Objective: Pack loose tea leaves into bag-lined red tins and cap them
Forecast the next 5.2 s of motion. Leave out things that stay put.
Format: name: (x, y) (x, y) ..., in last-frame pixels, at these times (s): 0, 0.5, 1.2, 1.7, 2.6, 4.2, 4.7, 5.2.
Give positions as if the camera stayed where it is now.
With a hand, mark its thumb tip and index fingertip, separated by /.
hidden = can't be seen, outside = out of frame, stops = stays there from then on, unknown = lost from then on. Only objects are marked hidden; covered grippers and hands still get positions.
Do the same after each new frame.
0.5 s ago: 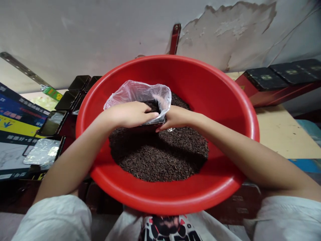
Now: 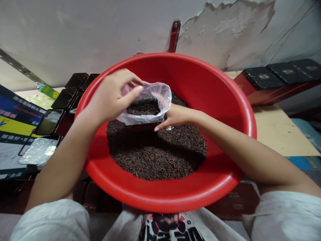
clear plastic liner bag: (145, 104) (140, 101) (148, 107) (146, 110) (148, 113) (139, 115) (139, 114) (158, 111)
black and gold tin lid: hidden hidden (116, 107) (116, 107) (116, 107) (125, 104) (122, 93) (134, 106)
left hand: (140, 92)/(145, 92) (124, 128)/(134, 109) (143, 110)/(143, 107) (141, 108)/(138, 109) (149, 116)/(146, 120) (127, 101)/(128, 97) (119, 97)/(120, 94) (119, 85)/(128, 80)
right hand: (155, 131)/(144, 101) (155, 116)/(156, 99) (152, 112)/(153, 110) (150, 135)/(147, 109) (148, 109)/(150, 110) (148, 133)/(138, 109) (142, 131)/(138, 101) (170, 93)/(158, 84)

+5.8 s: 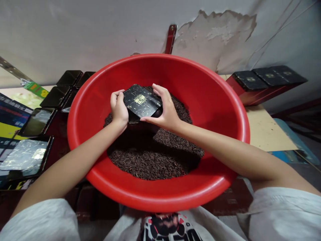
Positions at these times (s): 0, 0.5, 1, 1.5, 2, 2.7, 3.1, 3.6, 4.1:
black and gold tin lid: (141, 102) (146, 101) (148, 108) (148, 110) (148, 112) (147, 109) stops
right hand: (139, 121)/(147, 86) (151, 94)/(154, 97) (150, 96)/(151, 97) (148, 111)/(147, 101) (149, 130)/(149, 117) (153, 123)/(146, 100) (152, 95)/(152, 101) (153, 94)/(152, 100) (164, 106)/(155, 93)

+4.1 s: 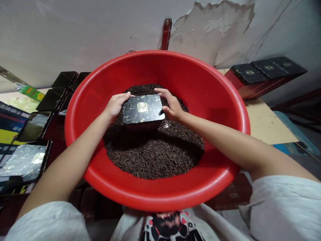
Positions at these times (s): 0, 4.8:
red tea tin: (143, 125) (256, 102)
black and gold tin lid: (143, 109) (273, 93)
left hand: (132, 90)/(136, 97) (309, 115)/(304, 116)
right hand: (161, 104)/(152, 92) (260, 111)/(264, 107)

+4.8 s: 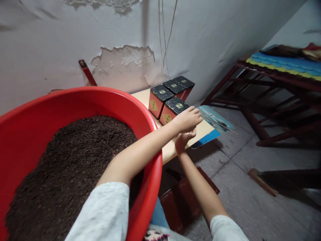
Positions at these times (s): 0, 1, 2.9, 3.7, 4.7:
red tea tin: hidden outside (61, 144) hidden (66, 140)
black and gold tin lid: hidden outside (36, 166) (22, 171) outside
left hand: (195, 123)/(195, 123) outside (59, 162)/(60, 151) (47, 164)/(55, 159) (52, 156)/(62, 150)
right hand: (175, 125)/(178, 119) outside/(56, 207) (81, 134)/(76, 134) unknown

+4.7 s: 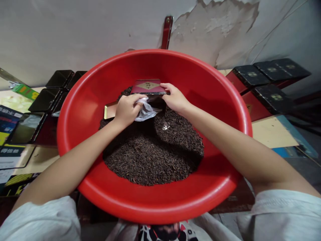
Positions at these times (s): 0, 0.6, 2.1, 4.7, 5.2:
red tea tin: (149, 92) (152, 88) (155, 93) (151, 109) (155, 103)
clear plastic liner bag: (146, 110) (142, 105) (141, 99) (136, 101) (143, 85)
left hand: (141, 101)/(146, 99) (136, 87)/(135, 97) (119, 86)/(116, 87) unknown
right hand: (160, 96)/(158, 84) (148, 106)/(152, 102) (153, 111)/(159, 80) (151, 113)/(154, 82) (156, 108)/(159, 78)

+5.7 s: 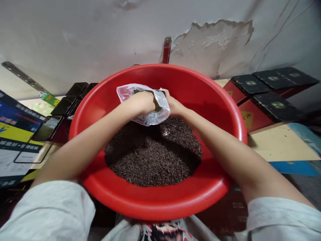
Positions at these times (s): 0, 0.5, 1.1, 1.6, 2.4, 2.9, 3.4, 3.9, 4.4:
red tea tin: (153, 115) (149, 114) (148, 113) (154, 109) (153, 109) (153, 115) (152, 118) (151, 118) (158, 108)
clear plastic liner bag: (145, 104) (145, 107) (147, 104) (151, 102) (151, 101) (153, 97) (152, 102) (150, 102) (165, 72)
handful of dark tea leaves: hidden hidden (151, 143) (151, 112) hidden hidden hidden hidden hidden
left hand: (153, 108)/(153, 108) (159, 153)/(148, 133) (155, 153)/(151, 143) (161, 124)/(163, 117) (166, 130)/(166, 121) (153, 106)/(153, 109) (169, 158)/(166, 148) (166, 167)/(161, 148) (164, 147)/(160, 144)
right hand: (154, 118)/(157, 91) (154, 119)/(157, 93) (154, 117)/(160, 93) (156, 116)/(160, 93) (158, 116)/(161, 92) (160, 118)/(159, 92) (159, 117)/(162, 93) (159, 117)/(161, 93) (168, 109)/(167, 86)

